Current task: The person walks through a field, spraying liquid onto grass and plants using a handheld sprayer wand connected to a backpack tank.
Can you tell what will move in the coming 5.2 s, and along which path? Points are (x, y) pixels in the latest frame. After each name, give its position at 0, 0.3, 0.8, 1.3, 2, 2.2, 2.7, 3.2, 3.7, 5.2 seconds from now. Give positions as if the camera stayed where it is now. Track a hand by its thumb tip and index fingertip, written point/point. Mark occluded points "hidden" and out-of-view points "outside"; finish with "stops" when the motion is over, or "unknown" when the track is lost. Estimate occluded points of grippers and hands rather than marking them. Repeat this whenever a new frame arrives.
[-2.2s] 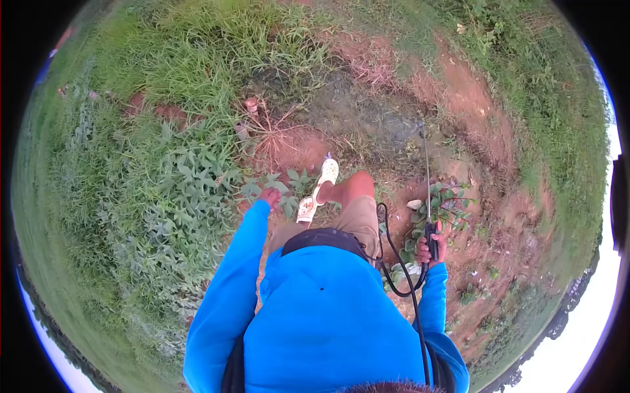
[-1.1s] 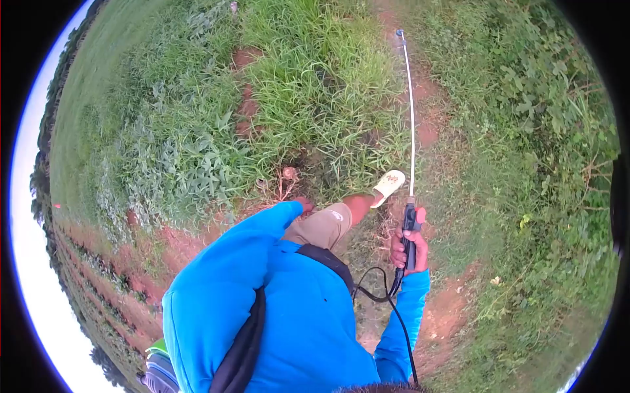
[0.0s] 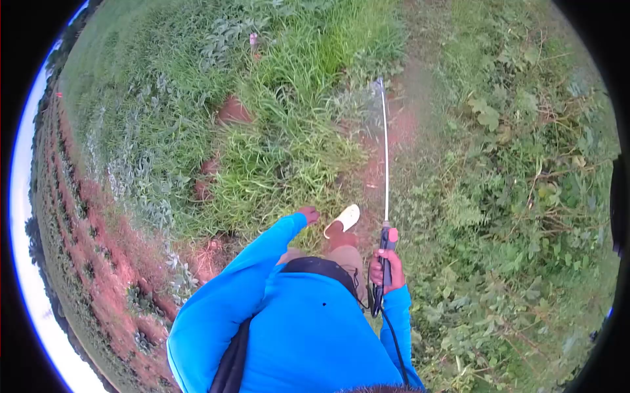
sprayer wand with metal lance and black handle: (387, 192) (441, 79) (394, 30) outside outside outside outside outside outside outside
left hand: (318, 215)/(316, 215) (282, 164)/(282, 171) (342, 112)/(343, 119) (359, 62)/(359, 68) (383, 2)/(383, 7) (385, 10)/(386, 15) outside outside outside outside
right hand: (382, 251)/(380, 258) (443, 123)/(440, 134) (423, 56)/(429, 63) (440, 10)/(444, 14) outside outside outside outside outside outside

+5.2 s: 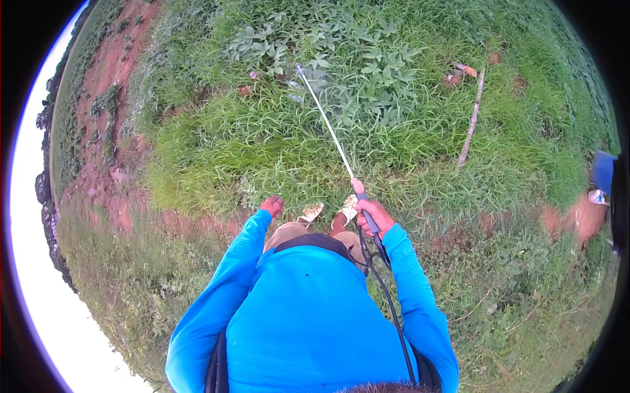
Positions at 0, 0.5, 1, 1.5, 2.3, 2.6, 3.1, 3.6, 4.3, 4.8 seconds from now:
sprayer wand with metal lance and black handle: (343, 155) (248, 140) (295, 110) (396, 89) (254, 52) (265, 27) outside outside outside outside
left hand: (282, 202)/(283, 204) (276, 208)/(276, 211) (271, 219)/(273, 222) (274, 206)/(277, 210) (260, 199)/(263, 202) (266, 187)/(269, 191) (314, 35)/(317, 39) (331, 16)/(333, 19) outside outside
right hand: (359, 203)/(363, 212) (275, 169)/(285, 172) (301, 152)/(307, 160) (384, 120)/(385, 131) (279, 71)/(276, 85) (286, 47)/(284, 57) (401, 7)/(401, 12) outside outside outside

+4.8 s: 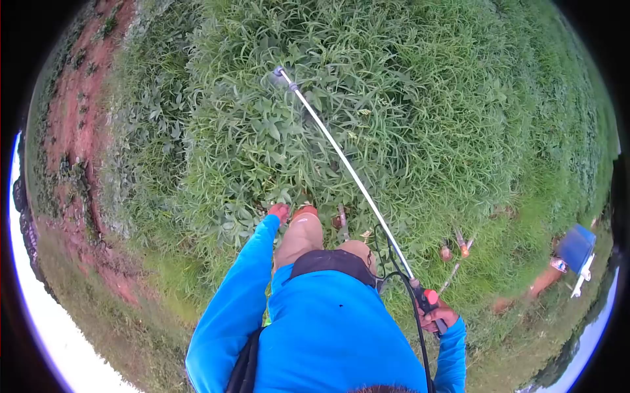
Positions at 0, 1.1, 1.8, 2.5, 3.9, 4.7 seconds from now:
sprayer wand with metal lance and black handle: (371, 203) (497, 229) (525, 184) (442, 108) (536, 102) outside
left hand: (287, 208)/(289, 209) (342, 210)/(341, 212) (319, 208)/(320, 213) (306, 220)/(307, 225) (371, 152)/(370, 156) (354, 117)/(355, 123)
right hand: (431, 318)/(426, 312) (482, 310)/(479, 308) (504, 225)/(499, 227) (445, 174)/(437, 178) (526, 128)/(522, 134) (471, 29)/(464, 33)

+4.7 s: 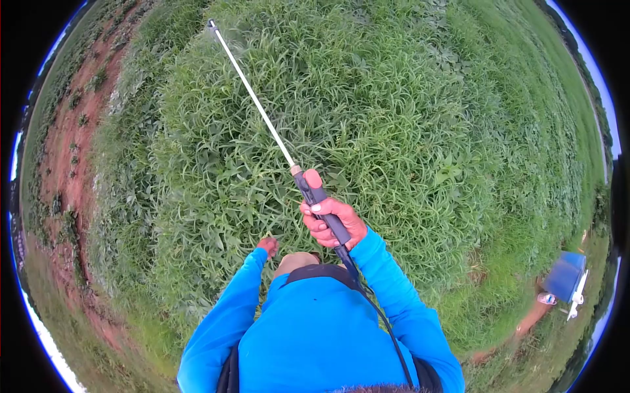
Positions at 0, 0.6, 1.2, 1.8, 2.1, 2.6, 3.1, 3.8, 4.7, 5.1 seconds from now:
sprayer wand with metal lance and black handle: (278, 139) (352, 99) (414, 89) (319, 20) (300, 15) (368, 15) (430, 35) outside outside outside
left hand: (276, 240)/(277, 244) (279, 225)/(281, 229) (302, 207)/(303, 212) (299, 154)/(298, 160) (324, 123)/(324, 129) (354, 118)/(352, 127) (333, 107)/(333, 112) (332, 75)/(334, 81) (330, 60)/(331, 65) (332, 56)/(333, 58)
right hand: (317, 205)/(311, 210) (350, 142)/(350, 152) (401, 113)/(397, 122) (342, 56)/(343, 64) (336, 45)/(335, 52) (378, 42)/(377, 48) (425, 48)/(422, 53) outside outside outside

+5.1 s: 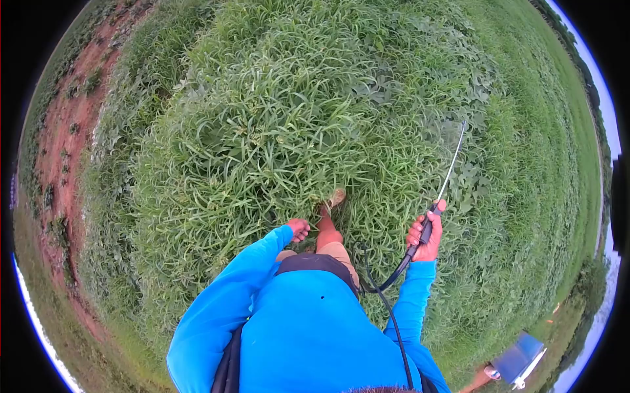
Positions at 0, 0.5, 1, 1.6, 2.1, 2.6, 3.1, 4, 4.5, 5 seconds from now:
sprayer wand with metal lance and black handle: (444, 186) (437, 122) (382, 62) (415, 37) (453, 81) (493, 94) (454, 40) outside (444, 5) (474, 20)
left hand: (308, 225)/(308, 230) (323, 185)/(322, 191) (334, 169)/(334, 174) (338, 129)/(337, 135) (373, 120)/(372, 128) (382, 115)/(380, 122) (397, 96)/(396, 103) (383, 73)/(383, 78) (387, 69)/(387, 72) (394, 58)/(394, 61)
right hand: (433, 212)/(424, 219) (433, 159)/(426, 164) (397, 109)/(391, 116) (414, 64)/(410, 70) (438, 100)/(433, 106) (472, 102)/(466, 107) (461, 63)/(458, 67) outside (453, 18)/(452, 21) (472, 31)/(470, 33)

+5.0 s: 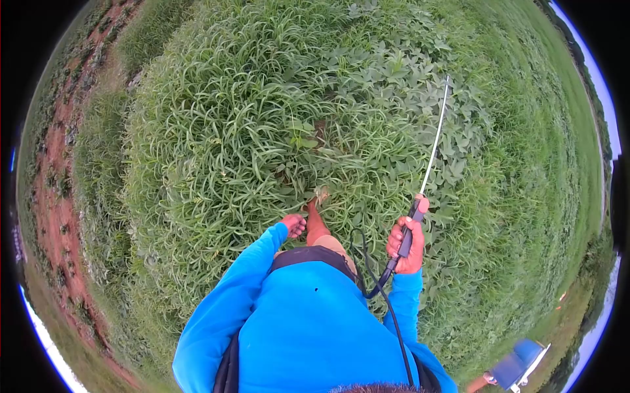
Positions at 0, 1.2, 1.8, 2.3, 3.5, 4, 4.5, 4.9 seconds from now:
sprayer wand with metal lance and black handle: (429, 169) (278, 70) (389, 50) (398, 48) outside outside outside outside
left hand: (304, 219)/(304, 223) (289, 180)/(292, 185) (304, 148)/(306, 154) (333, 125)/(335, 133) (309, 62)/(310, 66) (319, 52)/(320, 56) (317, 44)/(318, 47) (313, 23)/(314, 26)
right hand: (411, 219)/(404, 225) (302, 123)/(303, 132) (383, 75)/(379, 84) (384, 72)/(382, 81) outside outside outside outside

